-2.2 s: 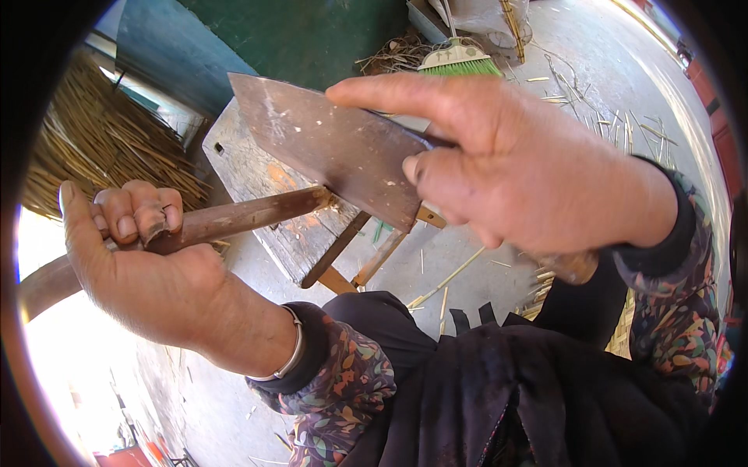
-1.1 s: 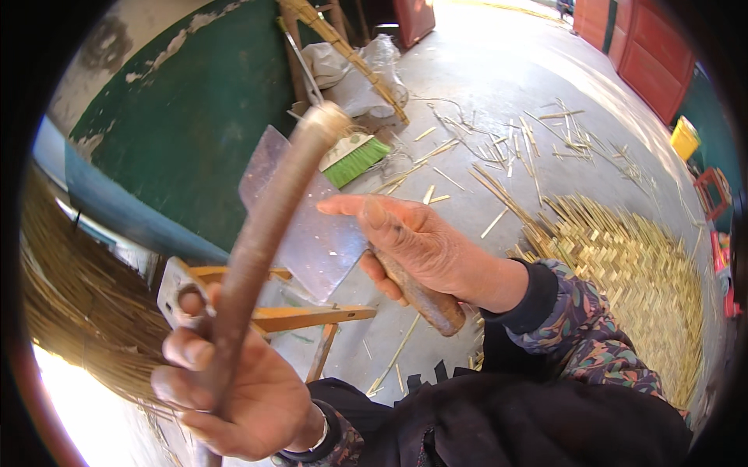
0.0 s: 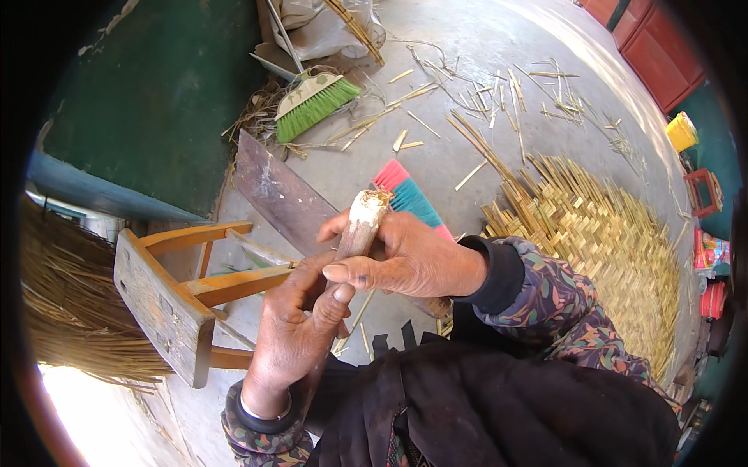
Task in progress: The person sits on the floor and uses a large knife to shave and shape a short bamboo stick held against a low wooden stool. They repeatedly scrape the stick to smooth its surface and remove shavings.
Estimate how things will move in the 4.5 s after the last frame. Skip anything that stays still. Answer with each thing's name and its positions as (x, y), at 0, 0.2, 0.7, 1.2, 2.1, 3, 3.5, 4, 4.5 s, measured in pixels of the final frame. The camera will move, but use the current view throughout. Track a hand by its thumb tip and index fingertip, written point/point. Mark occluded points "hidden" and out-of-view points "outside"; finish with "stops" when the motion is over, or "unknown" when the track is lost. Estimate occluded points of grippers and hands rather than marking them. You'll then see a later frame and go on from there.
large rusty cleaver: (290, 201) (290, 199) (424, 70) (273, 326) (255, 312) (271, 336) (338, 147) (262, 336) (306, 172)
brown stick with whittled tip: (347, 259) (328, 276) (303, 273) (284, 205) (279, 216) (292, 233) (278, 320) (271, 242) (306, 276)
left hand: (349, 289)/(345, 270) (342, 293)/(330, 270) (291, 239)/(326, 238) (279, 240)/(304, 232) (278, 272)/(292, 262) (298, 237)/(311, 235) (265, 271)/(280, 269) (273, 285)/(286, 282) (301, 277)/(307, 269)
right hand: (336, 275)/(328, 247) (347, 271)/(338, 205) (402, 184)/(397, 177) (376, 264)/(326, 245) (361, 259)/(316, 240) (354, 277)/(308, 259) (380, 188)/(363, 162) (353, 282)/(314, 268) (372, 224)/(355, 196)

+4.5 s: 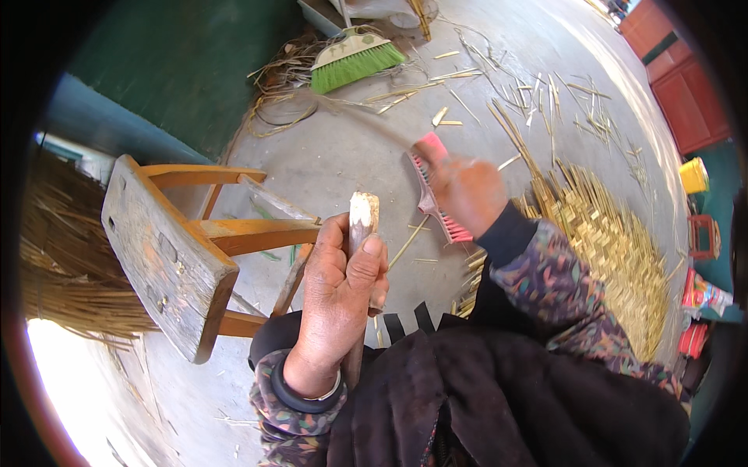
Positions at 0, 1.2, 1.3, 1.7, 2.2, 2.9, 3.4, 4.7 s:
large rusty cleaver: (368, 120) (403, 118) (397, 94) (303, 307) (309, 302) (327, 271) (335, 254) (320, 282)
brown stick with whittled tip: (361, 233) (349, 237) (323, 273) (335, 199) (335, 198) (317, 192) (310, 188) (335, 190)
left hand: (360, 234)/(361, 227) (356, 230)/(363, 217) (336, 221)/(345, 210) (341, 216)/(357, 206) (314, 264)/(332, 248) (294, 311)/(310, 297) (289, 279)/(308, 263) (341, 213)/(349, 199)
right hand: (431, 192)/(418, 158) (447, 173)/(437, 151) (454, 164)/(445, 137) (419, 259)/(386, 236) (416, 250)/(388, 212) (428, 223)/(402, 189) (438, 213)/(414, 176) (421, 237)/(396, 206)

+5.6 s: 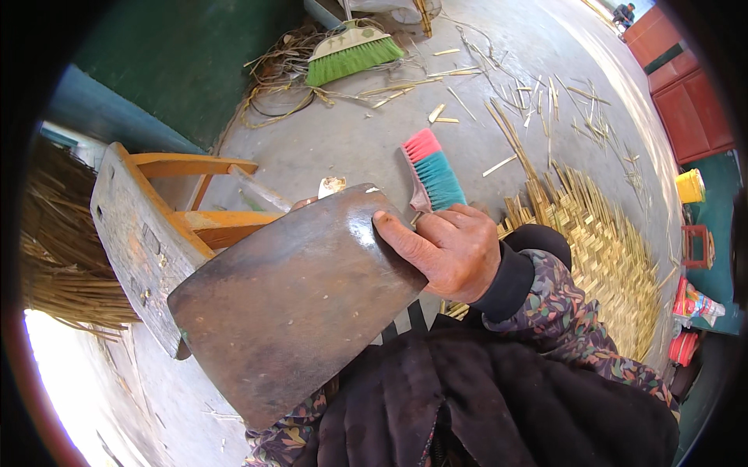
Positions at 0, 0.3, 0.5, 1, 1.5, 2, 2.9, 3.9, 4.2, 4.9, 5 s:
large rusty cleaver: (298, 298) (302, 286) (310, 265) (331, 138) (307, 304) (315, 317) (344, 361) (354, 392) (355, 391) (349, 387) (360, 401)
brown stick with whittled tip: (332, 187) (322, 187) (310, 180) (324, 283) (332, 191) (352, 218) (395, 279) (361, 310) (381, 302) (370, 321) (368, 324)
left hand: (285, 270)/(305, 270) (278, 288)/(294, 288) (276, 280)/(289, 280) (314, 214)/(335, 202) (323, 194)/(350, 191) (326, 227)/(358, 227) (373, 280)/(393, 284) (342, 323)/(360, 313) (364, 315)/(376, 300) (363, 344)/(371, 333) (357, 330)/(367, 318)
right hand: (413, 248)/(385, 218) (416, 231)/(387, 199) (416, 214)/(388, 181) (435, 189)/(425, 156) (415, 253)/(381, 224) (416, 340)/(395, 271) (422, 329)/(411, 321) (429, 347)/(423, 346) (424, 348)/(421, 350) (447, 345)/(421, 342) (437, 351)/(419, 346)

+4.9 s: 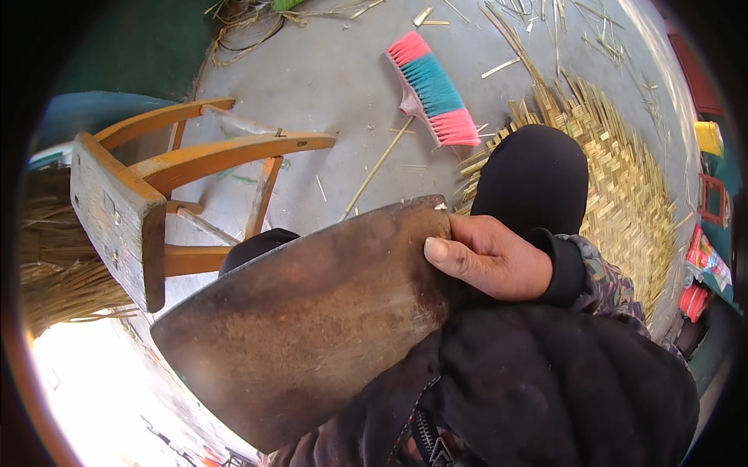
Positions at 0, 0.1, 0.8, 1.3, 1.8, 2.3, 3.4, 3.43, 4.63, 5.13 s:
large rusty cleaver: (316, 315) (331, 331) (328, 342) (318, 327) (324, 335) (325, 335) (323, 325) (323, 325) (320, 329) (319, 331)
brown stick with whittled tip: (344, 235) (343, 238) (356, 231) (353, 216) (350, 226) (351, 239) hidden hidden hidden hidden
left hand: (338, 262)/(352, 249) (326, 246)/(345, 232) (363, 255)/(382, 240) (342, 233)/(366, 227) (339, 234)/(364, 228) (336, 249)/(359, 242) unknown
right hand: (429, 260)/(404, 257) (417, 268)/(403, 263) (403, 285)/(397, 278) (393, 264)/(403, 270) (392, 276)/(389, 271) (406, 278)/(401, 270) (396, 271)/(394, 269) (396, 271)/(393, 269) (381, 269)/(395, 271) (388, 278)/(398, 275)

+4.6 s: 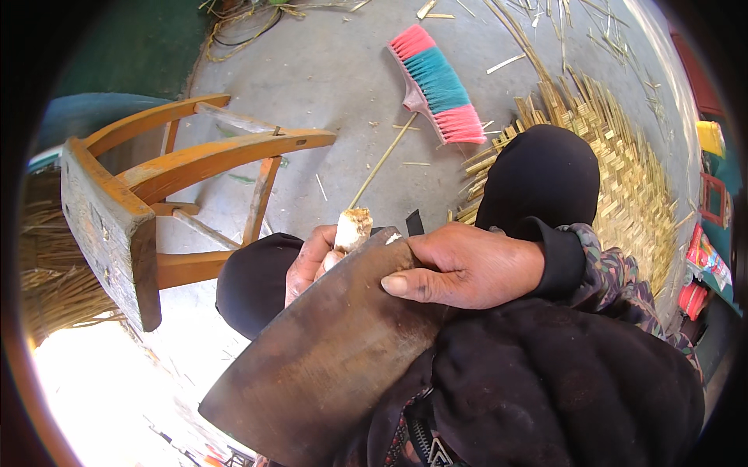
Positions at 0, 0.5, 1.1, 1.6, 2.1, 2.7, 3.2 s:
large rusty cleaver: (327, 350) (326, 353) (336, 325) (325, 346) (331, 348) (331, 330) (325, 346)
right hand: (391, 289)/(403, 284) (399, 299)/(407, 289) (438, 279)/(428, 267) (386, 290)/(407, 281) (398, 300)/(413, 288) (418, 272)/(428, 266) (385, 290)/(412, 279)

